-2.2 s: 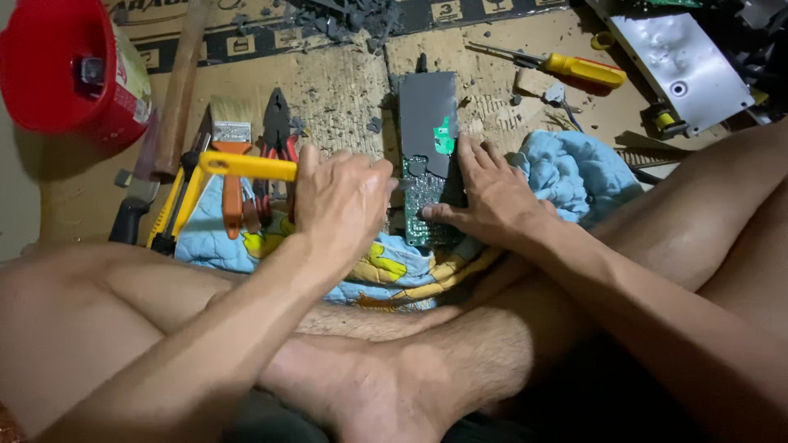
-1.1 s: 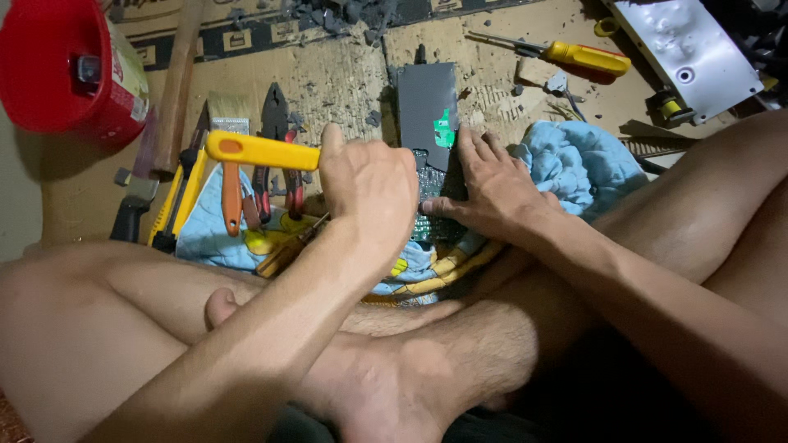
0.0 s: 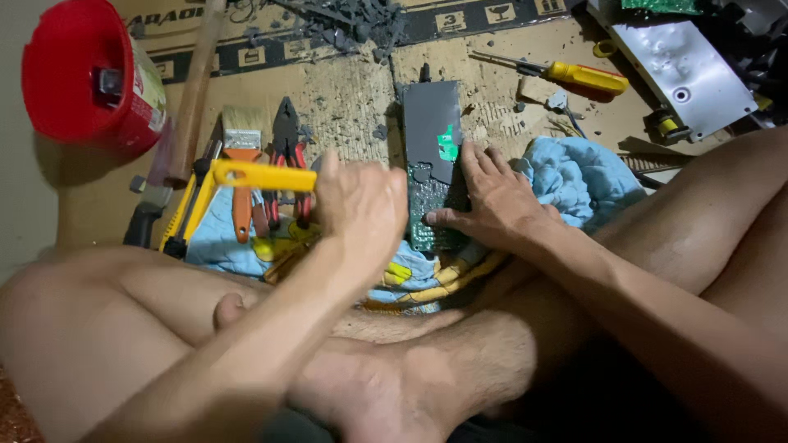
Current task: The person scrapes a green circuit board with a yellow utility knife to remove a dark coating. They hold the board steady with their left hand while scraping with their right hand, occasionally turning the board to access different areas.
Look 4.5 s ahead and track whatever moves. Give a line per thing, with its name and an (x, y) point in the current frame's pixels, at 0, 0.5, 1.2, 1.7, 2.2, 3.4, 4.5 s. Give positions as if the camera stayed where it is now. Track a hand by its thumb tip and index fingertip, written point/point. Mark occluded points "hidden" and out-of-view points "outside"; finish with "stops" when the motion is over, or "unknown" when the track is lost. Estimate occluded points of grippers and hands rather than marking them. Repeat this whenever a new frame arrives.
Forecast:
yellow utility knife: (304, 181) (299, 192) (308, 169) (291, 186) (294, 203) stops
left hand: (385, 193)/(384, 209) (394, 196)/(389, 205) (389, 186)/(391, 191) (389, 184)/(382, 196) (388, 187)/(387, 194) (388, 186)/(387, 199) (401, 183)/(383, 191)

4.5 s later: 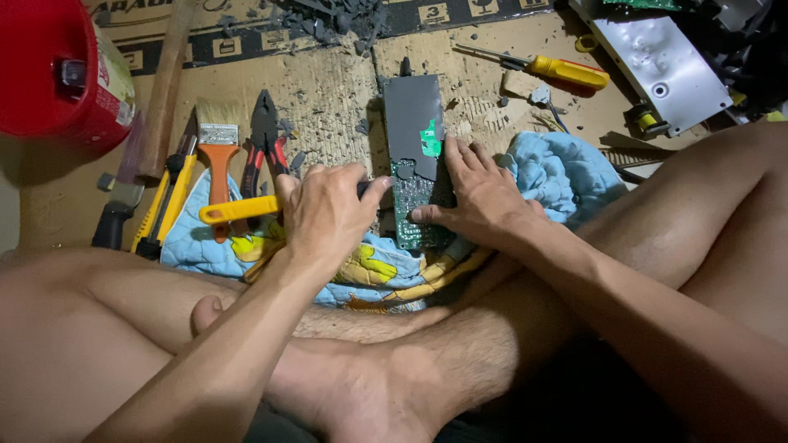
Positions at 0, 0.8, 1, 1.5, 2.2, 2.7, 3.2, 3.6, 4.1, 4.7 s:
yellow utility knife: (275, 204) (269, 172) (274, 176) (267, 168) (286, 130) (277, 136) (276, 156) (266, 145) (274, 181) (293, 125)
left hand: (384, 178)/(366, 187) (383, 181)/(367, 188) (386, 194)/(368, 196) (382, 176)/(363, 189) (382, 181)/(369, 176) (383, 177)/(364, 174) (386, 178)/(366, 185) (376, 173)/(353, 182) (390, 180)/(371, 194) (391, 184)/(354, 182)

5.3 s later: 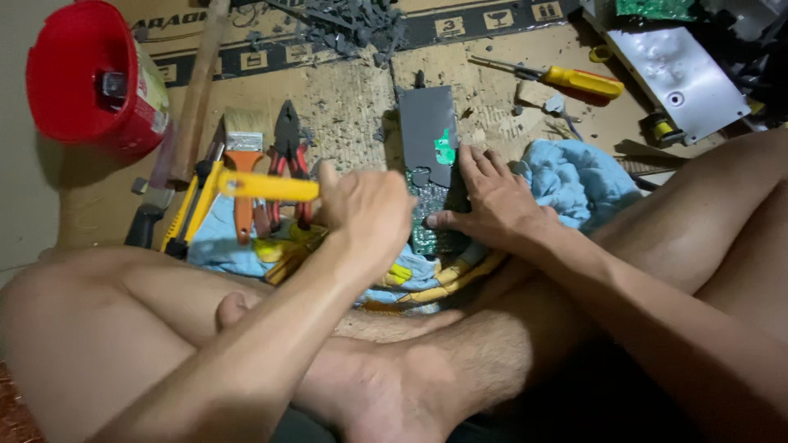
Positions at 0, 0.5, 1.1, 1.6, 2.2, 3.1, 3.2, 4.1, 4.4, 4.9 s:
yellow utility knife: (309, 191) (311, 251) (312, 242) (311, 248) (309, 255) (324, 245) (320, 237) (315, 237) (308, 237) (307, 233)

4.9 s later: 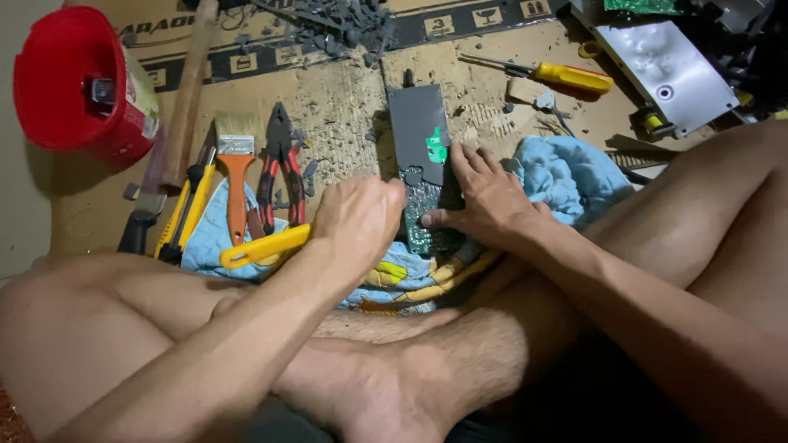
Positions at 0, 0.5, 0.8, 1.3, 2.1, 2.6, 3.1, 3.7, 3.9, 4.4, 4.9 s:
yellow utility knife: (302, 235) (303, 231) (300, 238) (301, 241) (313, 232) (311, 232) (307, 232) (320, 207) (325, 144) (360, 109) (331, 170)
left hand: (381, 209)/(385, 215) (384, 207)/(386, 215) (380, 210)/(384, 213) (379, 214)/(384, 220) (393, 210)/(395, 213) (394, 211)/(390, 220) (387, 211)/(388, 217) (391, 201)/(394, 213) (398, 191)/(381, 202) (409, 178)/(404, 185) (395, 209)/(392, 225)

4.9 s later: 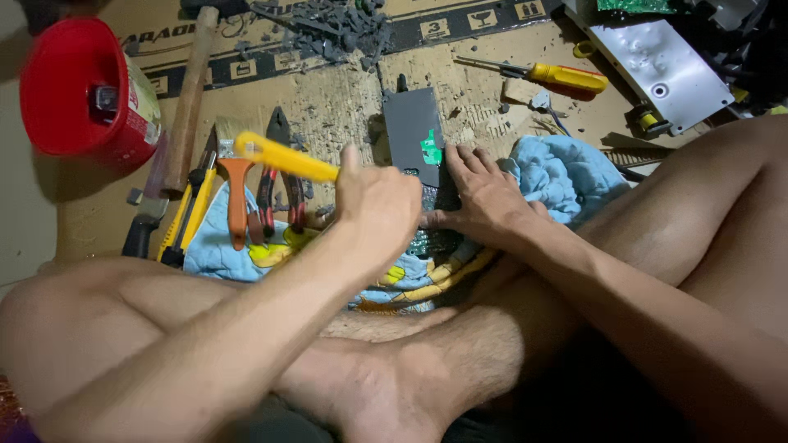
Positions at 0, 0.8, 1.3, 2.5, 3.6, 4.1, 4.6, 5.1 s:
yellow utility knife: (326, 172) (318, 213) (311, 239) (315, 214) (317, 217) (313, 243) (267, 267) (249, 280)
left hand: (390, 209)/(388, 225) (390, 220)/(394, 219) (390, 223)/(390, 228) (396, 219)/(394, 219) (393, 214)/(398, 223) (389, 236)/(394, 243) (350, 236)/(355, 238) (347, 230)/(346, 219)
right hand: (413, 222)/(447, 144) (438, 203)/(448, 187) (427, 199)/(444, 186) (430, 217)/(452, 186) (430, 216)/(451, 186) (426, 214)/(451, 187) (479, 182)/(402, 156) (439, 220)/(372, 171)

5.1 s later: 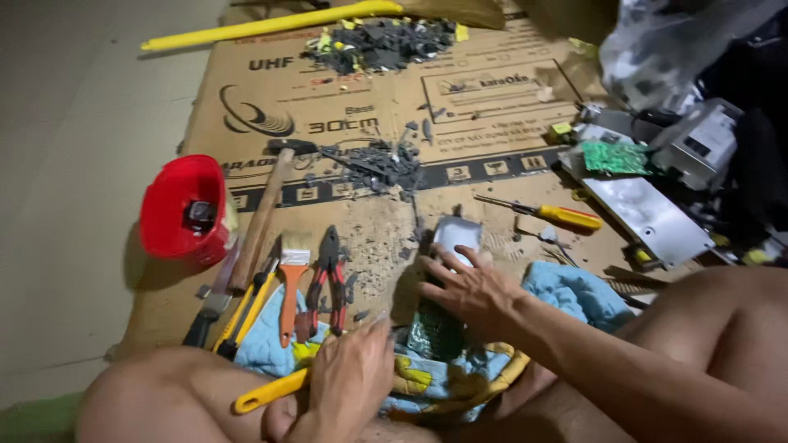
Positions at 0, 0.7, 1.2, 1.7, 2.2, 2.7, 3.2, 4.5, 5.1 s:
yellow utility knife: (302, 379) (302, 370) (312, 371) (323, 347) (334, 355) (308, 358) (315, 325) (333, 341) (334, 343)
green circuit board with dark coating: (446, 289) (425, 288) (441, 284) stops
left hand: (391, 340)/(389, 330) (404, 319)/(397, 327) (401, 329)/(397, 334) (408, 291)/(398, 300) (417, 308)/(413, 314) (397, 293)/(394, 295) (387, 297)/(395, 302) (401, 309)/(404, 311) (404, 310)/(407, 309)
right hand: (470, 337)/(414, 288) (445, 317)/(441, 264) (445, 322)/(464, 265) (441, 335)/(474, 287) (442, 332)/(474, 287) (438, 325)/(474, 287) stops

